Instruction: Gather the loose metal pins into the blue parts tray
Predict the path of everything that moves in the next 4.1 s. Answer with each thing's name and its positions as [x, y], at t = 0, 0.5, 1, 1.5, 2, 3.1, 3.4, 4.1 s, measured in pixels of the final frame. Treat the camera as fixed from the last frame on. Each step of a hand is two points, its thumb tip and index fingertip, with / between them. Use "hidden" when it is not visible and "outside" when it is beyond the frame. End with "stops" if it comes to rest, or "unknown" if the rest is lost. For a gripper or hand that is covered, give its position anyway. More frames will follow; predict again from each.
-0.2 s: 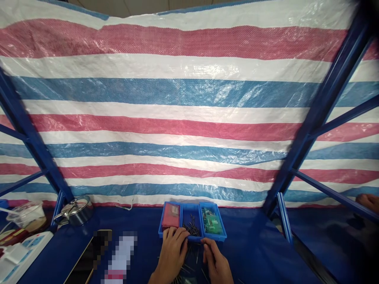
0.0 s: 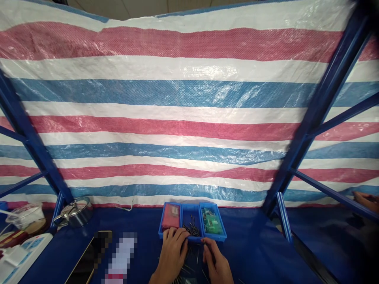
thin metal pin: [203, 243] [202, 245] [201, 246] [202, 244] [201, 245] [200, 245] [201, 245] [198, 251]
right hand: [205, 246]/[200, 241] [202, 247]/[201, 245] [202, 247]/[201, 249] [204, 246]/[200, 242] [203, 246]/[200, 246] [203, 246]/[201, 253] [204, 244]/[200, 248] [199, 249]/[202, 256]

